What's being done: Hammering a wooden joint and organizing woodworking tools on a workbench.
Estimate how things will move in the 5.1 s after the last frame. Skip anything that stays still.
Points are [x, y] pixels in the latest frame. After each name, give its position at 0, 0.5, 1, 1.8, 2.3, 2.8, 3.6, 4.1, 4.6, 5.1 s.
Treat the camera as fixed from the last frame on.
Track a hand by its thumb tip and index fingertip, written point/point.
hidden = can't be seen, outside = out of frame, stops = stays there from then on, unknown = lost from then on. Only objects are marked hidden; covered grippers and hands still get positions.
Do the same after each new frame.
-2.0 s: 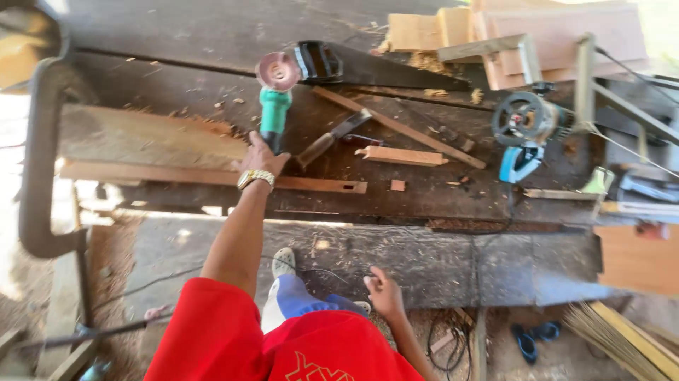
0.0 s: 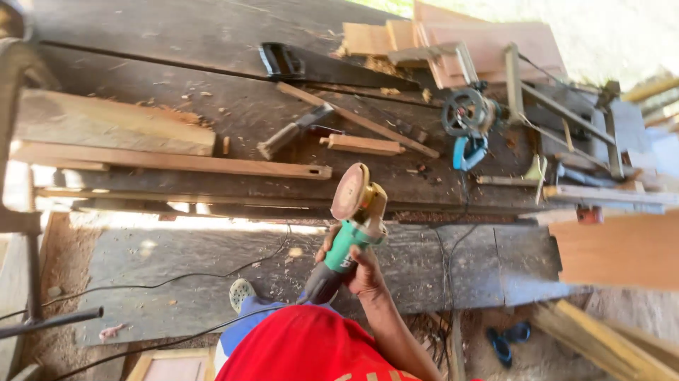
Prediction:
green angle grinder with cord: [345, 237] [349, 242] [378, 249] [430, 251] [511, 306] [487, 283] [535, 333] [511, 271] [581, 314] [497, 319]
right hand: [352, 254]/[333, 230] [375, 245]/[330, 236] [404, 259]/[363, 242] [447, 262]/[421, 244] [525, 306]/[501, 288] [494, 289]/[463, 269] [551, 341]/[519, 316] [516, 280]/[483, 257] [592, 340]/[557, 311] [482, 335]/[462, 322]

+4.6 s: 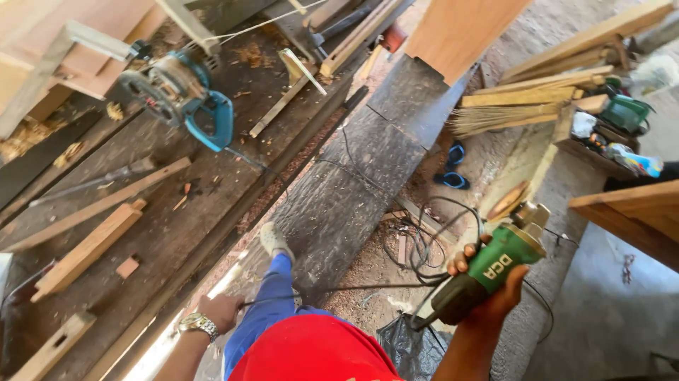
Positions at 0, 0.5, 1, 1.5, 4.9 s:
green angle grinder with cord: [493, 265] [420, 288] [442, 293] [543, 342] hidden
left hand: [230, 311]/[238, 310] [282, 287]/[289, 287] [370, 311]/[368, 299] [203, 325]/[215, 323] outside
right hand: [528, 271]/[481, 243] [431, 282]/[411, 272] [454, 290]/[436, 276] [518, 332]/[551, 340] outside

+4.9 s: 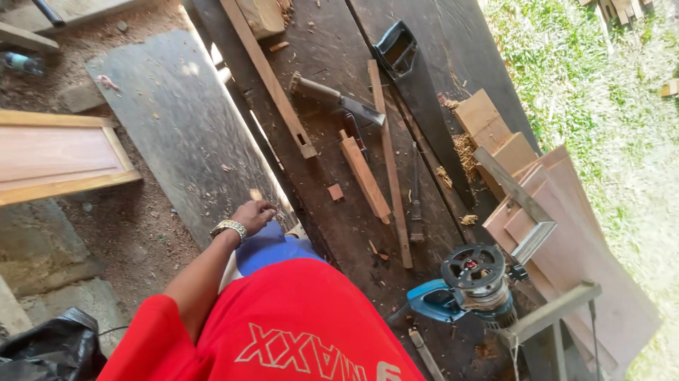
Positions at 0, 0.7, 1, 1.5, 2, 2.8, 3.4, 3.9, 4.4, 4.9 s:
black plastic bucket: hidden hidden outside outside outside outside outside outside outside [124, 21]
left hand: [272, 211]/[274, 210] [196, 13]/[193, 21] outside outside [229, 18]/[216, 27] [216, 39]/[215, 41] [221, 35]/[220, 36] [149, 58]/[122, 41] outside outside
right hand: [571, 335]/[556, 344] [412, 218]/[411, 230] [400, 178]/[394, 191] [340, 83]/[340, 87] outside [343, 12]/[342, 15] outside outside [178, 1]/outside [182, 50]/[182, 51]

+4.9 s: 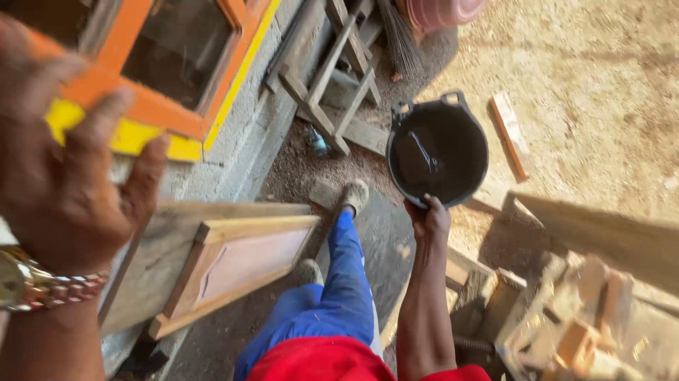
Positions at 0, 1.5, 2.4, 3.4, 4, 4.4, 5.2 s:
black plastic bucket: [437, 153] [385, 77] [485, 97] stops
left hand: [158, 143]/[119, 102] [319, 120]/[283, 80] [315, 185]/[298, 150] [310, 237]/[304, 224] [381, 376]/[377, 361] outside outside
right hand: [428, 197]/[426, 192] [375, 125]/[374, 126] [318, 174]/[317, 185] [318, 376]/[324, 370] outside outside outside

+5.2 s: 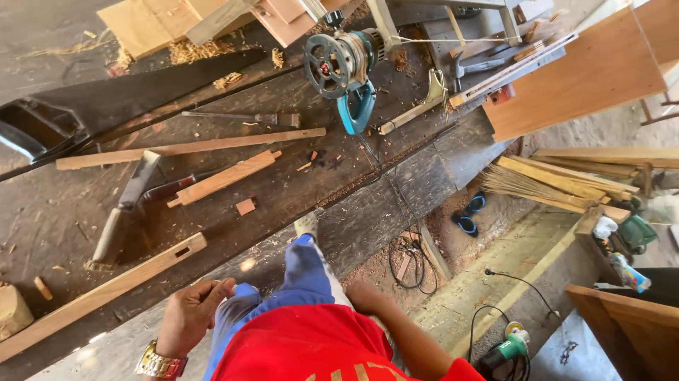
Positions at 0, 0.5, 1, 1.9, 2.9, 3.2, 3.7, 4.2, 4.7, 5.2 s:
claw hammer: [480, 67] [480, 67] [467, 75] hidden [287, 189] [284, 186] [228, 247] [183, 300] [178, 290] [186, 274]
wide chisel with worn wooden handle: [125, 206] [125, 206] [125, 206] [125, 206] [71, 208] [55, 230] outside outside outside outside
left hand: [228, 284]/[233, 292] [281, 249]/[276, 256] [258, 306]/[257, 311] [181, 233]/[176, 231] [68, 229]/[44, 218] [56, 258]/[36, 254] outside outside outside outside
right hand: [347, 300]/[350, 299] [451, 102]/[454, 92] [428, 88]/[441, 79] unknown

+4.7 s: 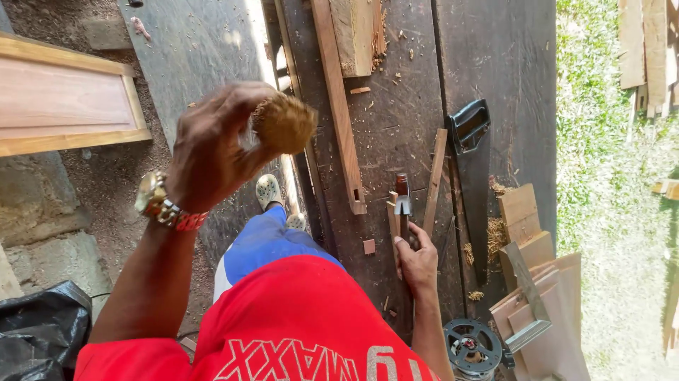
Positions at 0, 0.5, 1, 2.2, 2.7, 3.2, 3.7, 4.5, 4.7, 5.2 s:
claw hammer: [404, 231] [407, 233] [408, 232] [411, 229] [423, 210] [425, 196] [434, 185] [429, 142] [426, 136] [387, 129]
wide chisel with worn wooden handle: [282, 125] [322, 104] [313, 115] [314, 118] [313, 109] [313, 105] [323, 108] [333, 101] [334, 99] [339, 111]
left hand: [294, 136]/[277, 100] [355, 111]/[348, 98] [352, 113]/[341, 107] [352, 114]/[342, 110] [354, 107]/[343, 105] [354, 103]/[342, 100] [361, 104]/[349, 102] [368, 102]/[355, 95] [368, 106]/[354, 92] [381, 116]/[371, 92]
right hand: [398, 240]/[408, 223] [402, 252]/[415, 229] [402, 247]/[414, 226] [406, 245]/[418, 226] [418, 230]/[431, 208] [421, 221]/[435, 195] [430, 223]/[448, 182] [418, 194]/[434, 174] [419, 192]/[446, 166] [399, 180]/[415, 136]

